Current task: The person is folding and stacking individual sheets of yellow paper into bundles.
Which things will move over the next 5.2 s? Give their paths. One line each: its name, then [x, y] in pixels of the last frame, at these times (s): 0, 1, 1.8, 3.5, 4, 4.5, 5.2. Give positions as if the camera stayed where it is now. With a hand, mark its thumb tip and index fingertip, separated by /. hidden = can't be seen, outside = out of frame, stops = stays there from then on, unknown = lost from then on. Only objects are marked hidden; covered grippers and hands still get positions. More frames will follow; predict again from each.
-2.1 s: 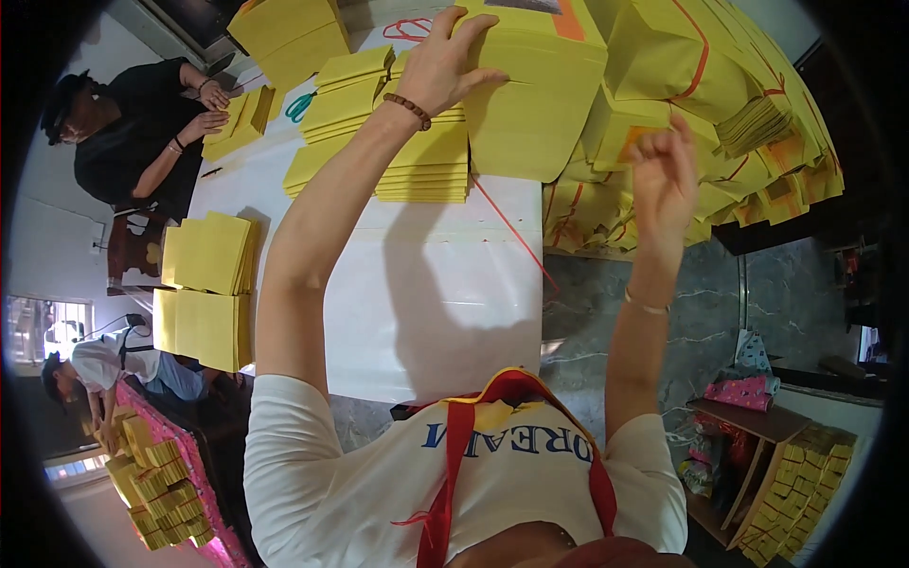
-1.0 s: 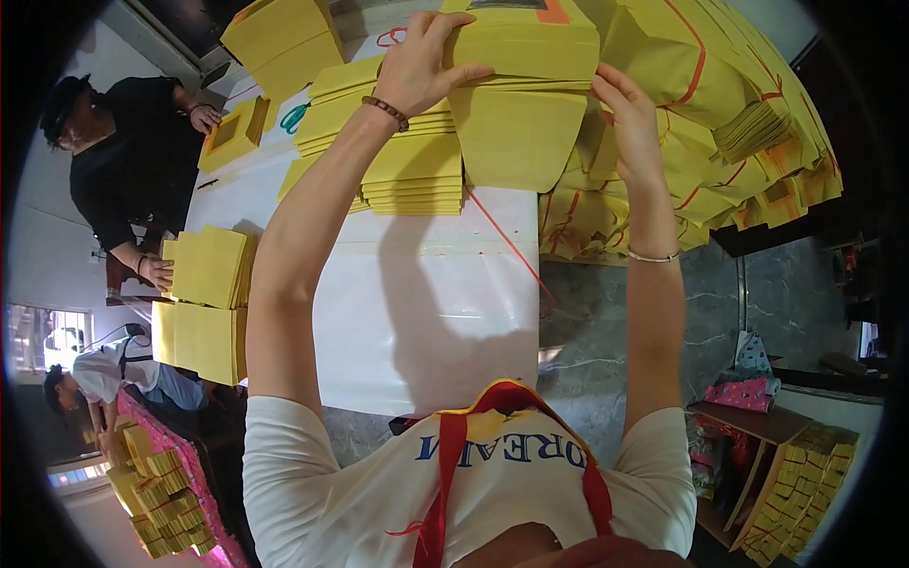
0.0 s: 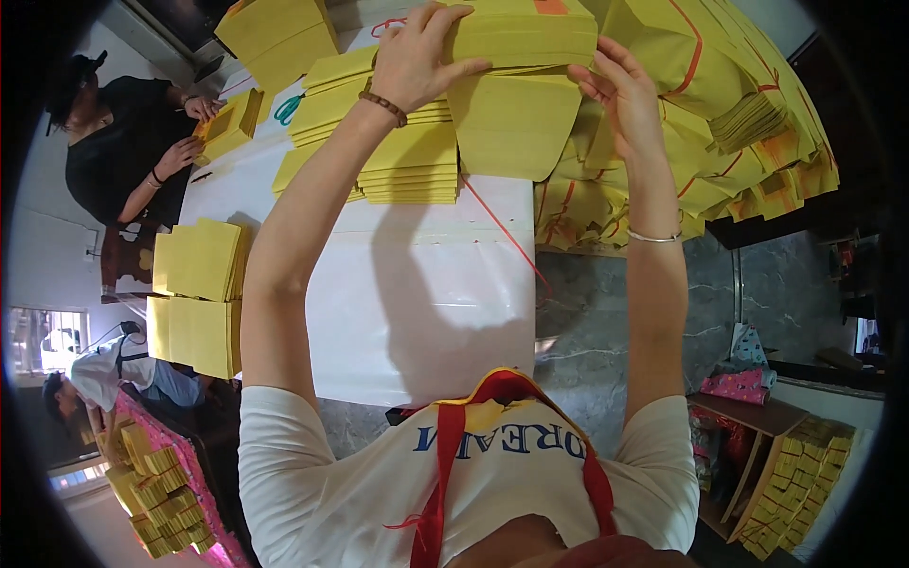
thick stack of yellow foil-printed paper: [523, 30] outside [523, 7] [525, 15] [519, 13] [527, 20] [536, 39]
left hand: [489, 60]/[469, 8] [526, 40]/outside [525, 45]/outside [531, 49]/outside [533, 67]/outside [504, 39]/outside [509, 58]/[561, 5]
right hand: [599, 54]/[591, 40] [580, 80]/[578, 68] [583, 70]/[580, 56] [581, 72]/[584, 70] [581, 55]/[587, 59] [622, 45]/[611, 43] [560, 99]/[573, 72]

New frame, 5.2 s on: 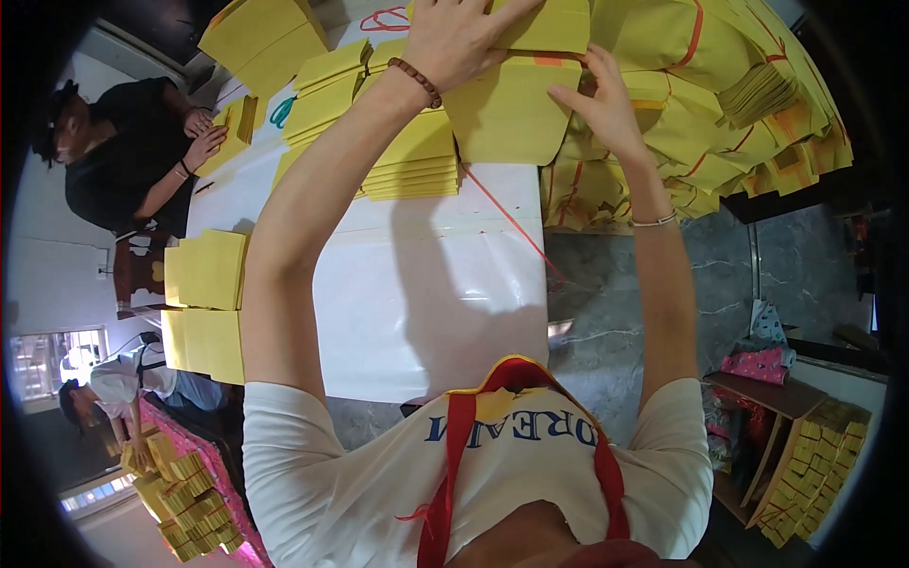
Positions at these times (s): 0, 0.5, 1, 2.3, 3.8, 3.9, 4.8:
left hand: [498, 41]/outside [490, 25]/outside [487, 21]/outside [517, 48]/outside stops
right hand: [557, 81]/[569, 51] [553, 53]/[568, 29] [552, 47]/[567, 27] [572, 75]/[579, 59] [557, 80]/[553, 67] stops

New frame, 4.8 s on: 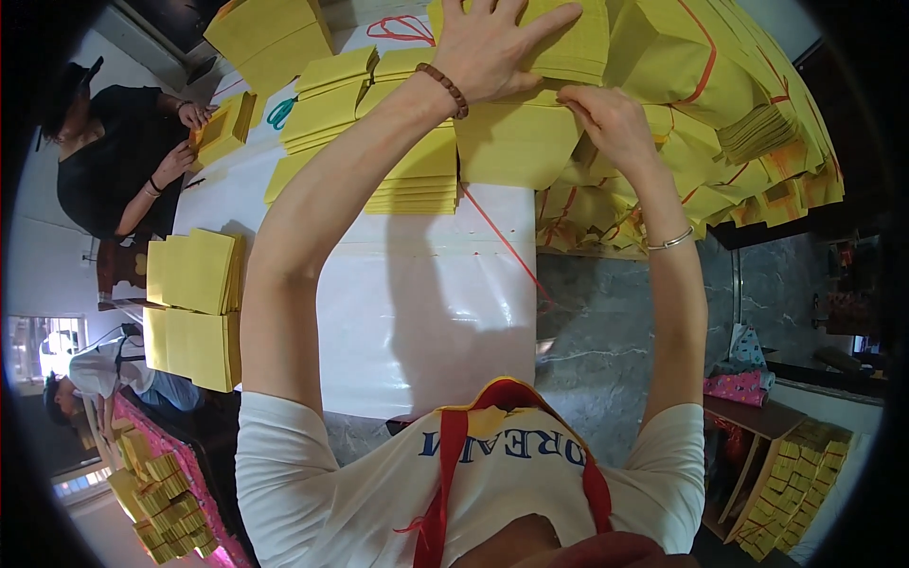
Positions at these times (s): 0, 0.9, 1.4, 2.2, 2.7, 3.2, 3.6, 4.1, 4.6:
thick stack of yellow foil-printed paper: [531, 37] [524, 32] [534, 37] [533, 39] [531, 26] [521, 18] outside outside [401, 285]
left hand: [536, 73]/[579, 2] [523, 59]/outside [536, 74]/[581, 3] [535, 71]/[582, 4] [536, 59]/outside [539, 64]/outside [528, 35]/outside [524, 74]/[602, 52] [421, 447]/[429, 449]
right hand: [570, 105]/[564, 93] [575, 106]/[573, 103] [563, 108]/[570, 96] [579, 103]/[580, 94] [576, 82]/[580, 79] [612, 63]/[590, 57] [600, 26]/[546, 13] [611, 40]/[557, 6] [519, 288]/[468, 251]

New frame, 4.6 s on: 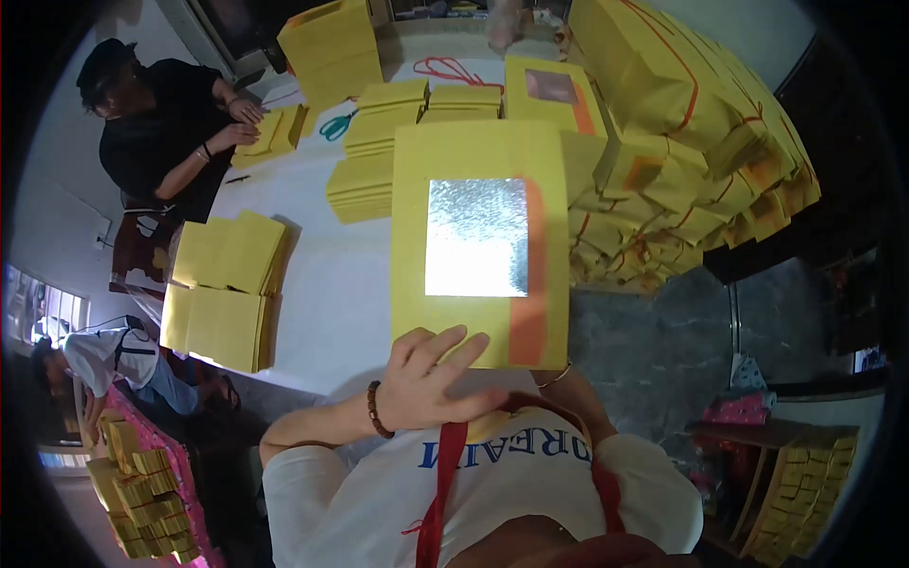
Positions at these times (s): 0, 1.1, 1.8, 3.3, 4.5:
thick stack of yellow foil-printed paper: [480, 241] [487, 302] [487, 308] [485, 313] [485, 318]
left hand: [487, 389]/[500, 381] [457, 304]/[449, 281] [460, 310]/[447, 286] [417, 316]/[441, 297] [425, 321]/[439, 293]
right hand: [566, 256]/[525, 229] [558, 301]/[528, 293] [529, 316]/[530, 298] [545, 318]/[529, 299] [525, 336]/[543, 297]

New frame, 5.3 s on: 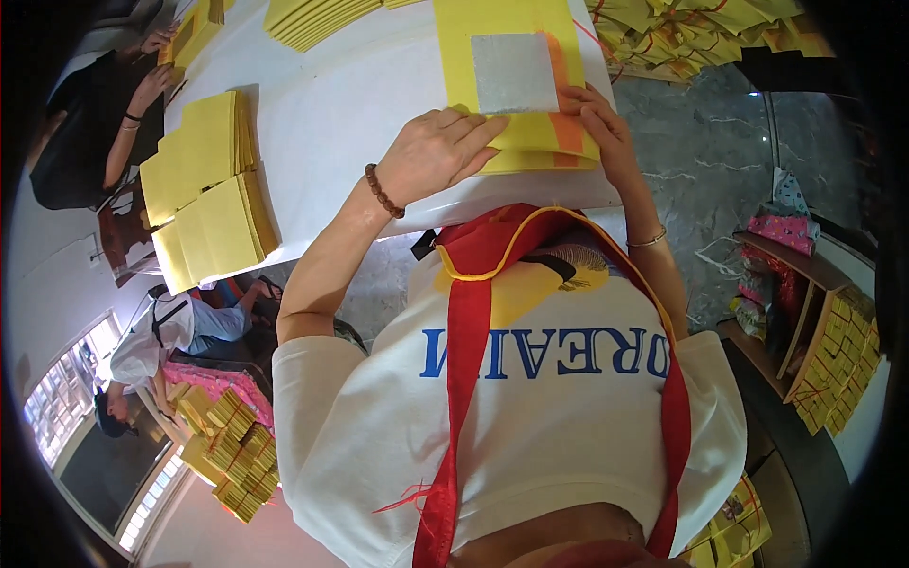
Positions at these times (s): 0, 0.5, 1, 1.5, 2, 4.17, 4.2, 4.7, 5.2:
left hand: [489, 153]/[501, 125] [486, 129]/[484, 125] [476, 122]/[477, 128] [484, 133]/[486, 130] [502, 173]/[533, 136] [496, 129]/[493, 123] [498, 131]/[498, 121] [487, 142]/[491, 122] [474, 133]/[482, 87]
right hand: [579, 113]/[562, 111] [606, 105]/[562, 105] [570, 128]/[563, 102] [570, 128]/[561, 106] [577, 120]/[563, 100] [575, 129]/[565, 93] [574, 127]/[565, 93] [566, 133]/[565, 93] [574, 133]/[562, 105]

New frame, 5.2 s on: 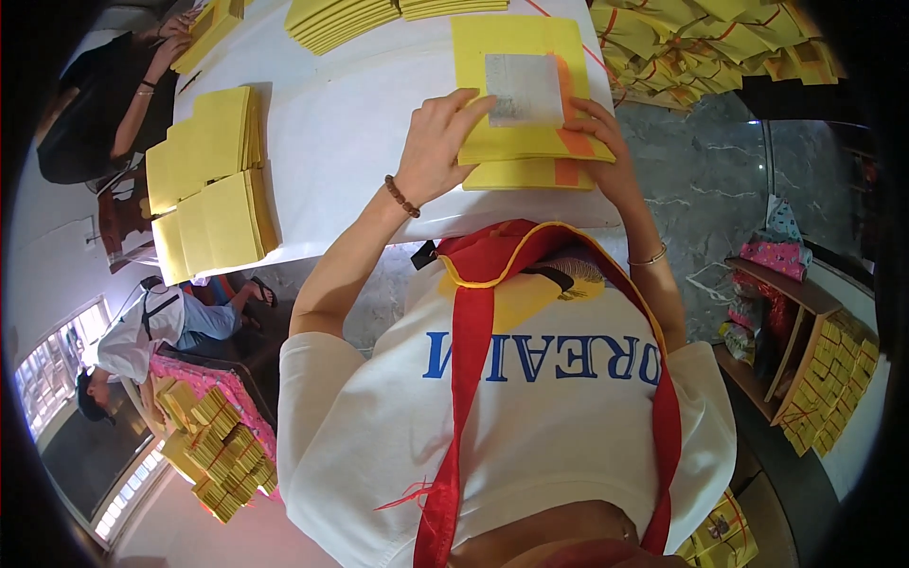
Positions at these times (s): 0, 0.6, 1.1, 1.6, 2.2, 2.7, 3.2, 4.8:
thin bunch of yellow foil-printed sheets: [525, 92] [532, 134] [538, 100] [533, 123] [534, 130] [527, 127] [522, 108] [514, 117]
left hand: [480, 149]/[492, 104] [468, 165]/[494, 145] [488, 114]/[482, 112] [489, 146]/[489, 133] [479, 163]/[483, 144] [479, 154]/[479, 147] [475, 125]/[472, 117] [471, 119]/[487, 86]
right hand: [575, 155]/[566, 127] [581, 171]/[571, 149] [575, 133]/[572, 119] [590, 137]/[597, 109] [583, 178]/[588, 155] [576, 179]/[575, 153] [571, 129]/[579, 108] [550, 125]/[553, 114]

